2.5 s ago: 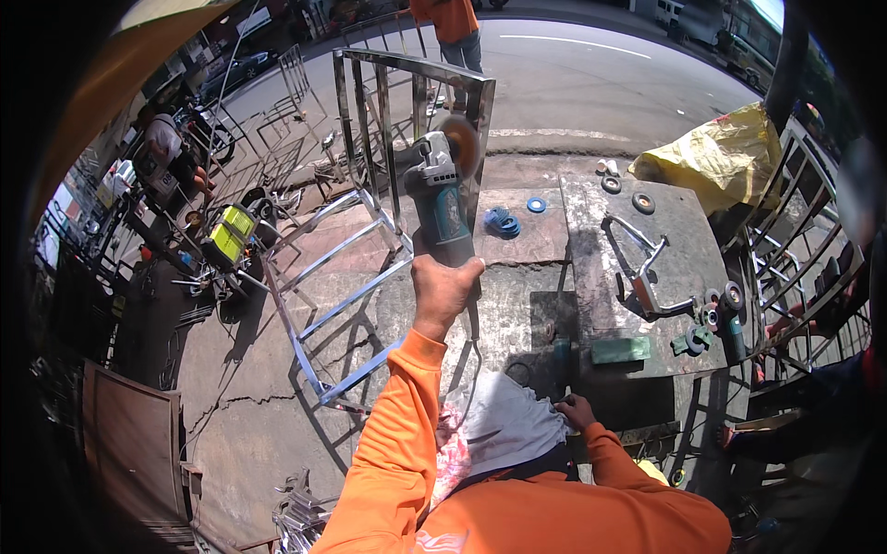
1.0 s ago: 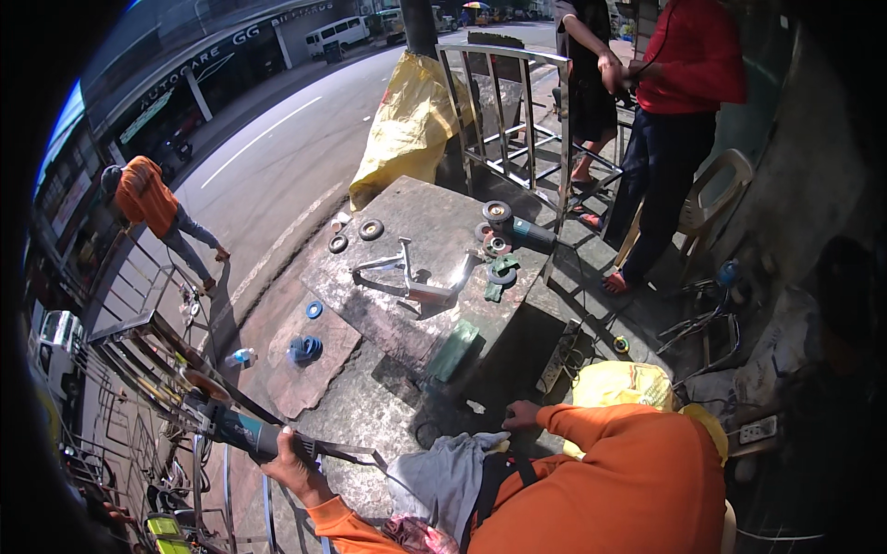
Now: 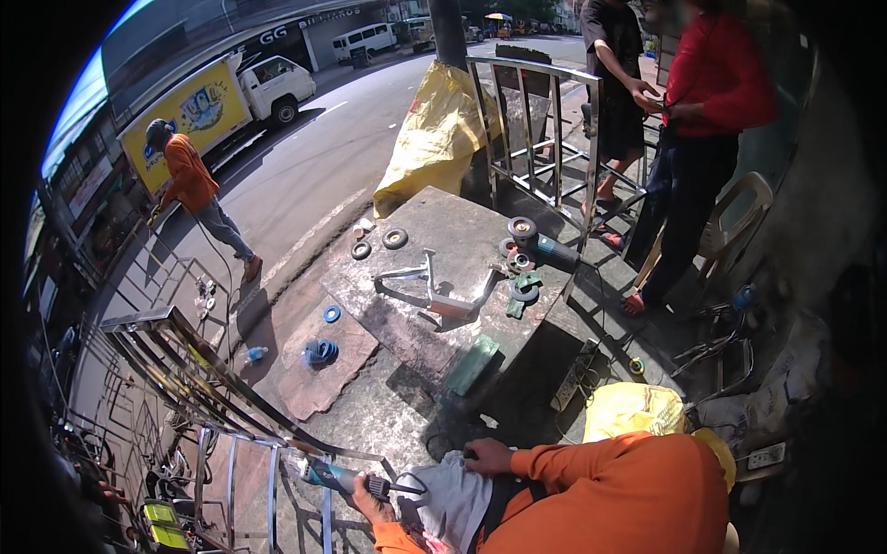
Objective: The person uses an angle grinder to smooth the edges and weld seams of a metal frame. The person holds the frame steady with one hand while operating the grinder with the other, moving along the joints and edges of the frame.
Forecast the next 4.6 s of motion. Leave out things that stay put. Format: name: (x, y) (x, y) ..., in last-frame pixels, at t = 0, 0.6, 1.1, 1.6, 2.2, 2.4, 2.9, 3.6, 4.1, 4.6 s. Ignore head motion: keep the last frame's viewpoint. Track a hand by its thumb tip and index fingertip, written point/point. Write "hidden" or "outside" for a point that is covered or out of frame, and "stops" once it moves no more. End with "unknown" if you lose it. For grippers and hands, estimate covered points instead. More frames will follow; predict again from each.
teal angle grinder with orange disc: (333, 476) (208, 404) (305, 456) (248, 425) (293, 459) (341, 471) (360, 507) (360, 533) (355, 525) outside
left hand: (357, 474)/(363, 476) (257, 413)/(251, 417) (343, 459)/(314, 456) (281, 451)/(287, 423) (358, 481)/(319, 475) (396, 491)/(376, 485) (408, 517)/(395, 516) (393, 545)/(405, 531) (376, 545)/(383, 521) outside
right hand: (465, 465)/(468, 455) (479, 446)/(482, 438) (384, 449)/(390, 441) (264, 457)/(270, 415) (288, 473)/(294, 442) (330, 480)/(337, 471) (354, 518)/(364, 506) (360, 549)/(361, 529) (353, 538)/(352, 523) outside

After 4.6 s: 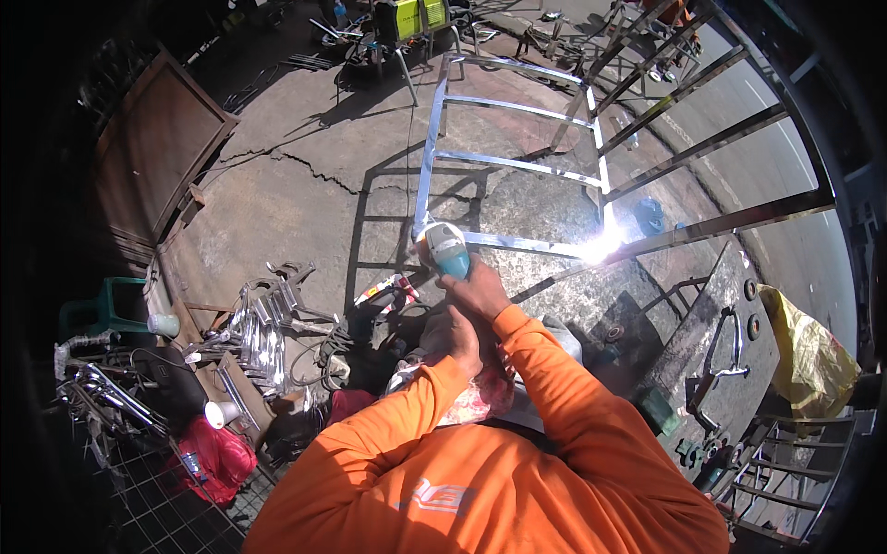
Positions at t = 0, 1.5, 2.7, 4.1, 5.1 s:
teal angle grinder with orange disc: (456, 266) (444, 179) (437, 173) (577, 232) (563, 264)
left hand: (449, 298)/(473, 296) (471, 344)/(459, 305) (472, 331)/(455, 305) (471, 323)/(459, 293) (470, 322)/(456, 289)
right hand: (446, 279)/(469, 264) (426, 175)/(445, 175) (426, 167)/(444, 174) (576, 218)/(575, 229) (557, 256)/(559, 264)

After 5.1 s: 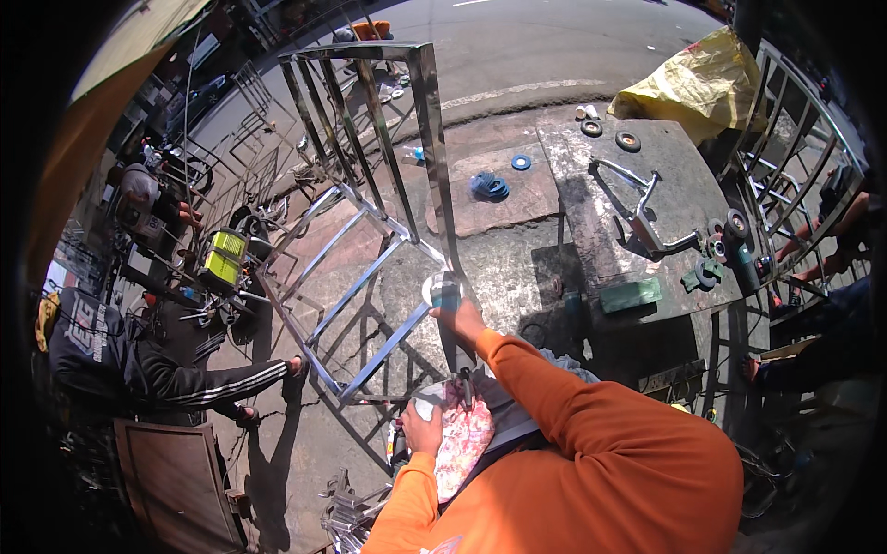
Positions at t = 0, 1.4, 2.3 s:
teal angle grinder with orange disc: (448, 307) (419, 142) (458, 320)
right hand: (435, 310)/(448, 310) (419, 132)/(410, 131) (477, 305)/(456, 313)

